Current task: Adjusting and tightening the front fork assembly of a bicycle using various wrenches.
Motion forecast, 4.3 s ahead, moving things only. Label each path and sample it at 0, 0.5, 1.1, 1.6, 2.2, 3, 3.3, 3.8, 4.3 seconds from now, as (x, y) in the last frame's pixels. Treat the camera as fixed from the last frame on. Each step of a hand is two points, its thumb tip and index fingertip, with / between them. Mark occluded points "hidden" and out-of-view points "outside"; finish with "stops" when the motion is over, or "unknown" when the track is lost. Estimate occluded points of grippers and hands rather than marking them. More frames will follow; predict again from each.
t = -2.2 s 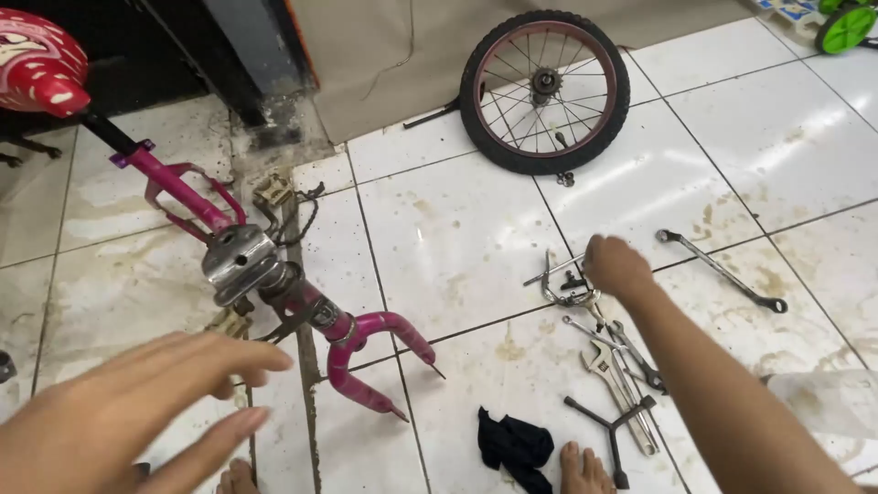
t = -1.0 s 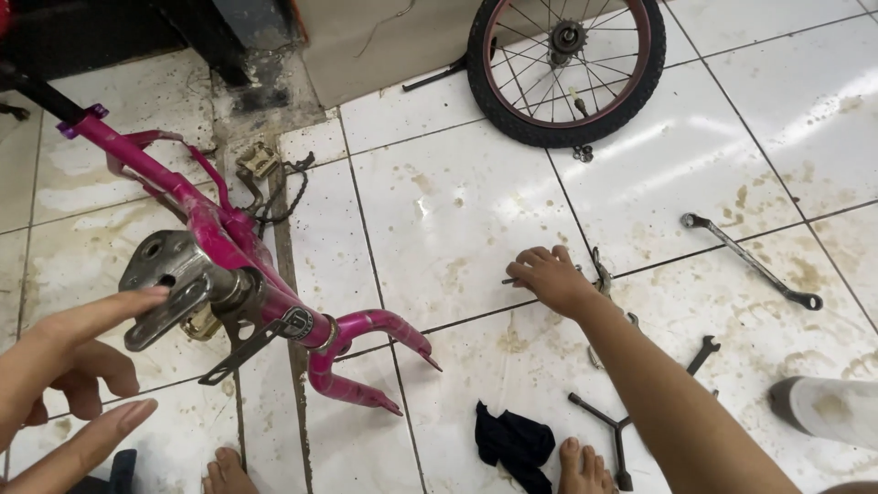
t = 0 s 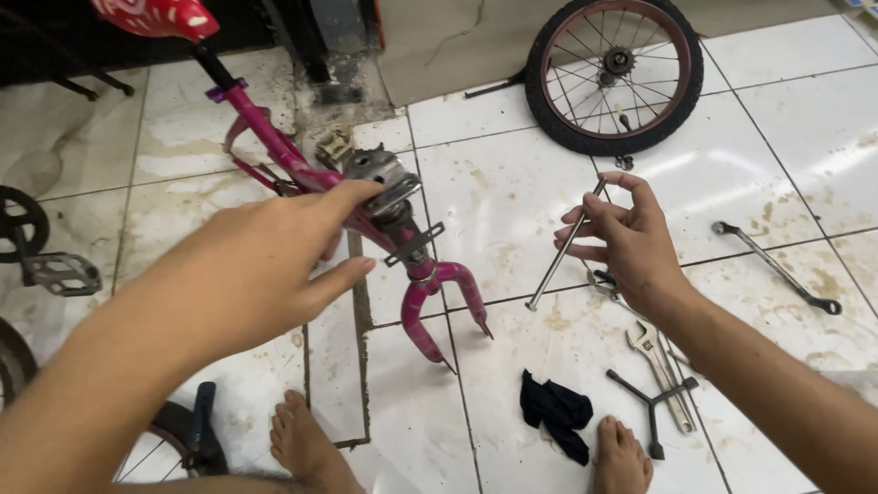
long silver stem bolt: (565, 246) (462, 211) (266, 115) (300, 89) (338, 125) (357, 172) stops
left hand: (355, 265)/(364, 188) (437, 261)/(410, 164) (146, 44)/(188, 75) (199, 11)/outside (275, 81)/(269, 48) (286, 150)/(293, 123) (292, 176)/(308, 140) (299, 189)/(313, 159) (346, 189)/(342, 143)
right hand: (591, 198)/(599, 175) (475, 132)/(472, 130) (319, 167)/(302, 157) (330, 166)/(323, 158) (323, 158)/(318, 157) (327, 167)/(301, 150) (332, 185)/(329, 155) (372, 174)/(351, 174) (441, 185)/(427, 185)

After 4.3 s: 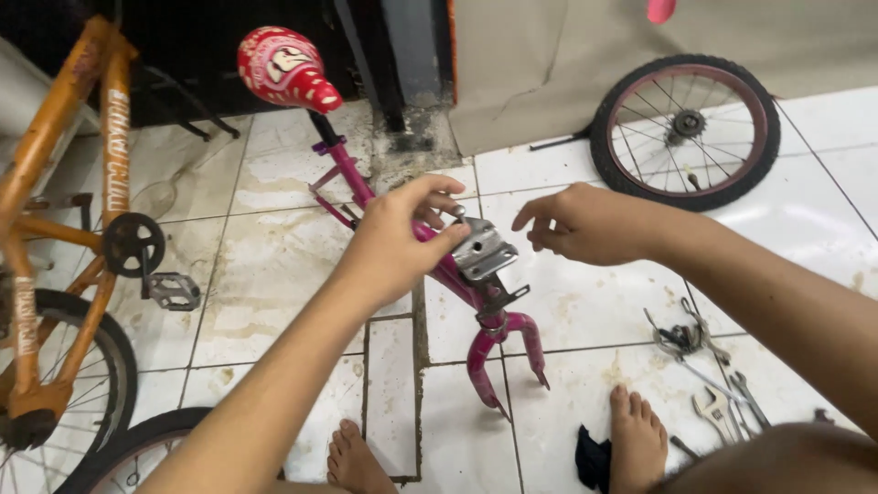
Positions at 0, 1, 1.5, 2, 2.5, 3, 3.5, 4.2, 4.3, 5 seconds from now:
long silver stem bolt: (460, 217) hidden hidden hidden hidden hidden hidden (473, 203) (466, 208) (460, 203)
silver and black open-end wrench: (749, 401) (749, 401) (749, 401) (719, 379) (734, 387) (737, 394) (759, 393) (552, 127) (509, 143) (507, 140)
left hand: (462, 235)/(461, 196) (680, 411)/(676, 353) (648, 381)/(686, 351) (659, 338)/(672, 350) (692, 411)/(687, 359) (691, 416)/(694, 367) (689, 361)/(690, 358) (472, 222)/(480, 192) (468, 233)/(468, 204) (470, 207)/(452, 200)
right hand: (540, 236)/(523, 232) (732, 403)/(740, 386) (768, 401)/(778, 388) (744, 380)/(752, 382) (758, 381)/(763, 384) (760, 389)/(760, 391) (781, 396)/(775, 385) (568, 139)/(561, 117) (507, 140)/(518, 124) (480, 146)/(517, 126)

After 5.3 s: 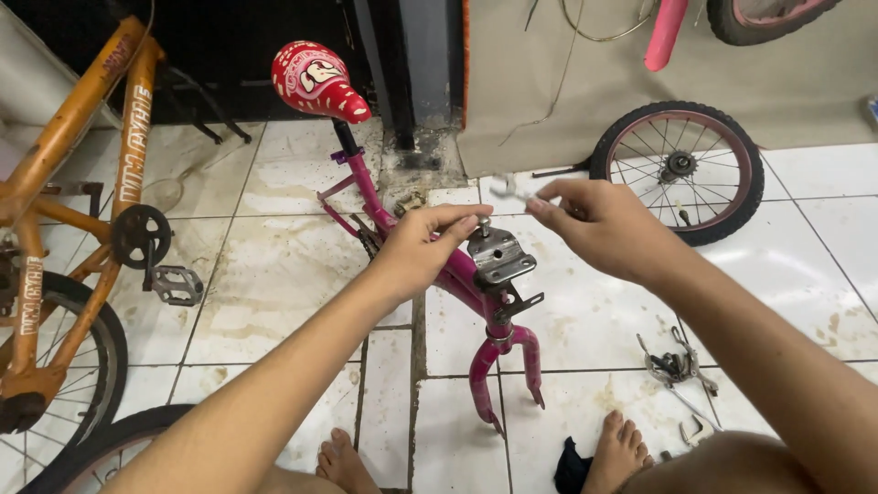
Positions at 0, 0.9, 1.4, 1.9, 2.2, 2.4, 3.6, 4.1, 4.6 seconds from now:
silver and black open-end wrench: (542, 200) (530, 219) (532, 221) (535, 245) (527, 257) (532, 249) (548, 221) stops
left hand: (480, 221)/(491, 212) (487, 236)/(480, 210) (490, 239)/(483, 216) (485, 237)/(486, 217) (484, 237)/(485, 210) (486, 237)/(484, 215) (498, 229)/(487, 222) (500, 234)/(491, 229) (492, 230)/(497, 226)
right hand: (542, 202)/(538, 201) (526, 216)/(531, 230) (529, 217)/(536, 230) (533, 260)/(532, 241) (541, 281)/(527, 253) (553, 271)/(539, 243) (560, 239)/(548, 216) (558, 233)/(550, 213) (557, 231)/(555, 216)

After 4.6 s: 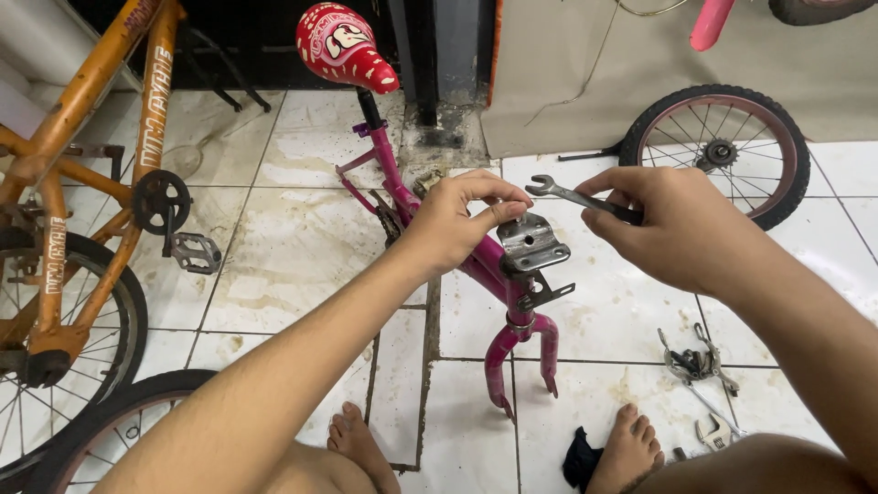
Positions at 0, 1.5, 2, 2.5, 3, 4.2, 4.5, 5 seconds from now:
silver and black open-end wrench: (583, 200) (570, 210) (567, 213) (564, 217) (562, 218) (558, 237) (553, 241) (537, 251)
left hand: (522, 212)/(527, 208) (510, 222)/(512, 202) (510, 221)/(512, 199) (507, 218)/(511, 200) (506, 216)/(509, 200) (504, 221)/(511, 201) (504, 227)/(512, 202) (505, 237)/(516, 186)
right hand: (593, 216)/(591, 201) (572, 222)/(564, 207) (564, 223)/(562, 210) (559, 228)/(559, 216) (556, 227)/(556, 211) (539, 263)/(541, 236) (544, 281)/(538, 264) (506, 317)/(524, 285)

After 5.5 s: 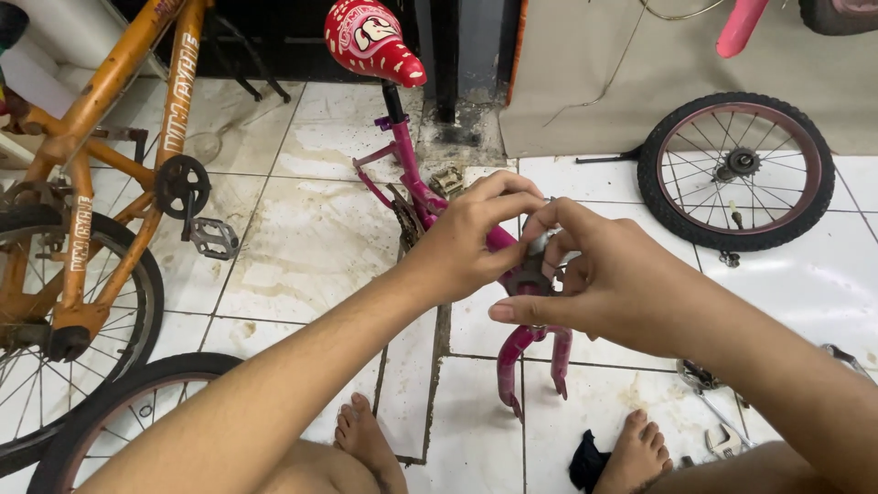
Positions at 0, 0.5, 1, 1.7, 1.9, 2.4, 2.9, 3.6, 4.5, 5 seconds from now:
silver and black open-end wrench: (532, 258) (507, 216) (508, 240) (511, 247) (509, 248) (486, 211) (487, 189) (522, 167) (578, 200) (597, 196)
left hand: (523, 249)/(545, 223) (532, 232)/(545, 217) (504, 256)/(544, 215) (517, 253)/(548, 220) (514, 252)/(545, 220) (504, 223)/(499, 207) (496, 184)/(471, 180) (521, 156)/(527, 140) (541, 180)/(555, 199) (529, 194)/(557, 213)
right hand: (507, 318)/(525, 246) (579, 185)/(557, 169) (578, 210)/(551, 189) (563, 224)/(540, 196) (559, 226)/(541, 198) (549, 226)/(543, 197) (549, 227)/(551, 193) (576, 204)/(572, 194) (583, 202)/(574, 195) (599, 211)/(585, 189)

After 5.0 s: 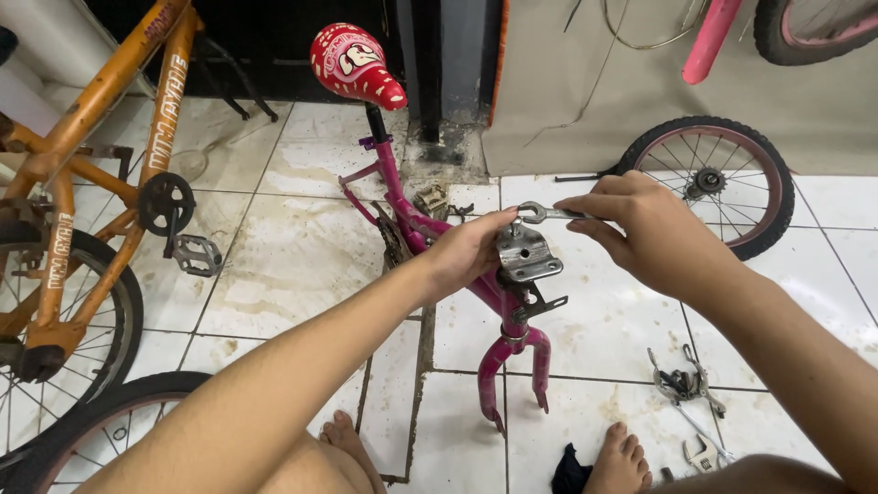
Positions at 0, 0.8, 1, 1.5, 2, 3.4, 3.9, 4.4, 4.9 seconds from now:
silver and black open-end wrench: (573, 214) (566, 220) (567, 220) (568, 231) (554, 248) (508, 284) (486, 275) (544, 211) (601, 189)
left hand: (510, 212)/(538, 229) (511, 210)/(541, 228) (514, 211)/(538, 232) (516, 210)/(538, 233) (517, 211)/(530, 243) (526, 210)/(533, 247) (518, 211)/(539, 232) (525, 206)/(540, 221) (509, 202)/(526, 218)
right hand: (576, 228)/(562, 208) (566, 236)/(555, 215) (564, 234)/(551, 214) (563, 247)/(553, 226) (543, 265)/(545, 232) (540, 304)/(504, 278) (499, 287)/(503, 271) (552, 228)/(542, 238) (624, 151)/(590, 179)

